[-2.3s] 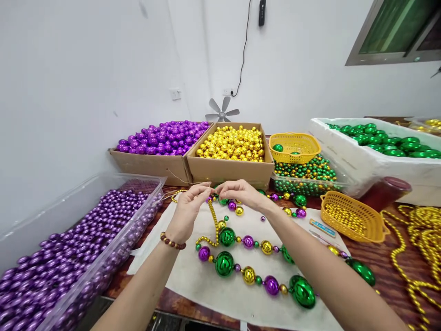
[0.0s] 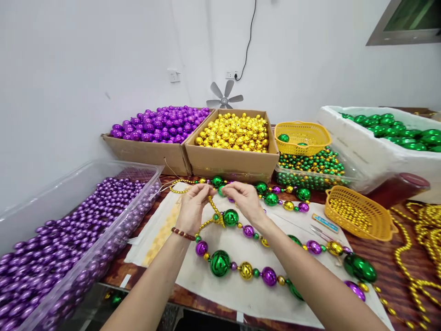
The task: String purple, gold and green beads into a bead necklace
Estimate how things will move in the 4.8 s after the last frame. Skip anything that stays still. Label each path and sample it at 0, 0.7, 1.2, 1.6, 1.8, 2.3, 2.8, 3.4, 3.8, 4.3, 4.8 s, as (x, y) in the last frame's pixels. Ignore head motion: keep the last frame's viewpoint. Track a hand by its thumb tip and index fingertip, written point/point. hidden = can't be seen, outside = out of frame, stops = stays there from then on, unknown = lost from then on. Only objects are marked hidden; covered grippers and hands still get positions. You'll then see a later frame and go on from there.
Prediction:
purple, gold and green bead necklace: (258, 253) (271, 260) (272, 252) (271, 251) (268, 251) (273, 252) (270, 251) (267, 249) (262, 245) (258, 244) (262, 249)
pink thread snips: (322, 234) (322, 234) (322, 234) (322, 234) (322, 234) (325, 231) (296, 221) (280, 229) (248, 204) (216, 209) (311, 216)
left hand: (212, 186)/(212, 188) (229, 202)/(231, 205) (240, 209)/(241, 211) (228, 213)/(228, 212) (226, 214)/(226, 212) (215, 210)/(217, 211) (208, 218)/(211, 217) (204, 223)/(208, 223) (203, 226)/(207, 226) (201, 225)/(205, 225) unknown
right hand: (228, 187)/(224, 191) (254, 195)/(252, 203) (229, 186)/(227, 190) (293, 206)/(293, 203) (322, 227)/(325, 223) (330, 232)/(329, 232) (295, 212)/(293, 214) (285, 230)/(284, 228) (254, 206)/(250, 202) (220, 208)/(220, 209) (309, 216)/(305, 211)

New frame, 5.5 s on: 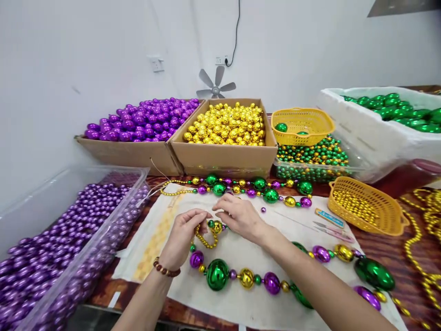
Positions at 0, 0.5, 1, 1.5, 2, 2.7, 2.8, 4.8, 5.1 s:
purple, gold and green bead necklace: (269, 271) (258, 269) (254, 257) (254, 266) (256, 256) (257, 256) (256, 258) hidden hidden
left hand: (207, 214)/(211, 218) (199, 215)/(201, 214) (201, 211)/(205, 210) (201, 208)/(200, 211) (204, 209)/(207, 213) (198, 202)/(200, 205) (196, 199)/(197, 204) unknown
right hand: (220, 214)/(214, 212) (207, 228)/(208, 233) (198, 222)/(198, 226) (209, 221)/(208, 227) (205, 218)/(202, 221) (216, 208)/(218, 211) (219, 209)/(221, 214) unknown

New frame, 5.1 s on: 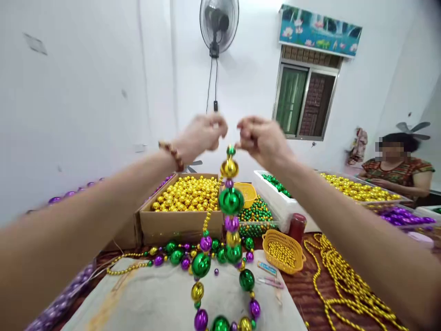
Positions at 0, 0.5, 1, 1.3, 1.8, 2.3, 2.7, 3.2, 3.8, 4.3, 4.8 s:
purple, gold and green bead necklace: (229, 246) (218, 252) (237, 237) (268, 247) (266, 268) (292, 260) (294, 253) (267, 256) (242, 275) (225, 290) (211, 299)
left hand: (226, 128)/(227, 135) (221, 140)/(219, 146) (205, 137)/(209, 138) (259, 126)/(303, 148) (315, 126)/(298, 133) (310, 89)/(319, 111) (309, 109)/(302, 112) (289, 126)/(274, 116) (235, 205)/(234, 204) (210, 229)/(209, 230) (198, 232)/(195, 235)
right hand: (242, 121)/(243, 124) (224, 158)/(224, 167) (223, 127)/(223, 137) (235, 61)/(238, 81) (280, 93)/(291, 96) (288, 84)/(300, 89) (271, 98)/(277, 99) (264, 102)/(269, 105) (219, 189)/(222, 195) (203, 213)/(202, 218) (201, 255)/(194, 257)

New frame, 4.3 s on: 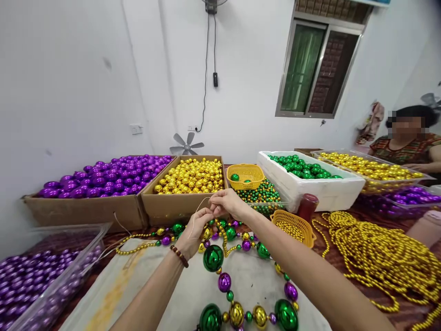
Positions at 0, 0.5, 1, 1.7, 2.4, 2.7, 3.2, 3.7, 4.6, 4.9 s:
purple, gold and green bead necklace: (238, 276) (223, 286) (230, 287) (224, 295) (222, 295) (224, 296) (226, 291) (230, 291) (226, 285) (222, 271)
left hand: (217, 214)/(217, 215) (204, 217)/(201, 220) (215, 228)/(212, 230) (212, 234)/(209, 240) (203, 240)/(201, 244) (202, 237)/(201, 240) (206, 232)/(205, 235) (207, 230)/(207, 228) stops
right hand: (208, 197)/(208, 201) (209, 240)/(201, 243) (220, 235)/(212, 227) (218, 230)/(217, 233) (210, 239)/(207, 245) (217, 247)/(215, 251) (219, 252)/(216, 256) (224, 238)/(222, 240) (213, 230)/(211, 233) (213, 235)/(211, 238)

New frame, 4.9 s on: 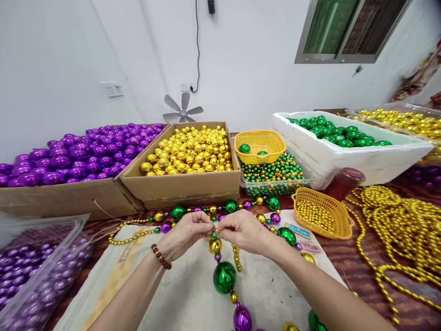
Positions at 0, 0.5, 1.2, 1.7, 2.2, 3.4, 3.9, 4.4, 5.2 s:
purple, gold and green bead necklace: (238, 290) (234, 280) (231, 272) (229, 274) (229, 275) (233, 279) stops
left hand: (215, 226)/(211, 227) (219, 221)/(216, 223) (215, 211)/(217, 213) (209, 208)/(208, 209) (205, 208)/(204, 212) (208, 217)/(203, 221) (206, 223)/(199, 224) (206, 219)/(203, 224) (196, 215)/(194, 219)
right hand: (220, 233)/(218, 238) (219, 218)/(216, 220) (217, 212)/(215, 212) (234, 203)/(236, 203) (226, 208)/(229, 209) (212, 226)/(206, 228) (212, 234)/(210, 238) (208, 220)/(205, 223) (229, 211)/(229, 213)

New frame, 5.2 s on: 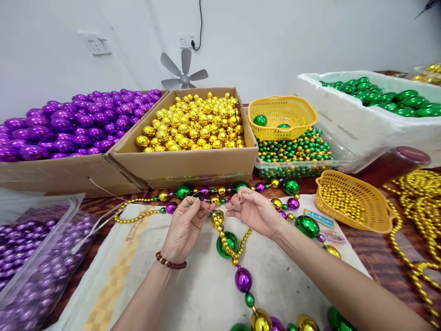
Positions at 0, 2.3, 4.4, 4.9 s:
purple, gold and green bead necklace: (245, 278) (258, 276) (282, 318) (282, 318)
pink thread snips: (332, 236) (290, 241) hidden hidden
left hand: (202, 200)/(199, 204) (186, 218)/(181, 222) outside unknown
right hand: (242, 197)/(243, 200) (289, 246)/(275, 220) unknown

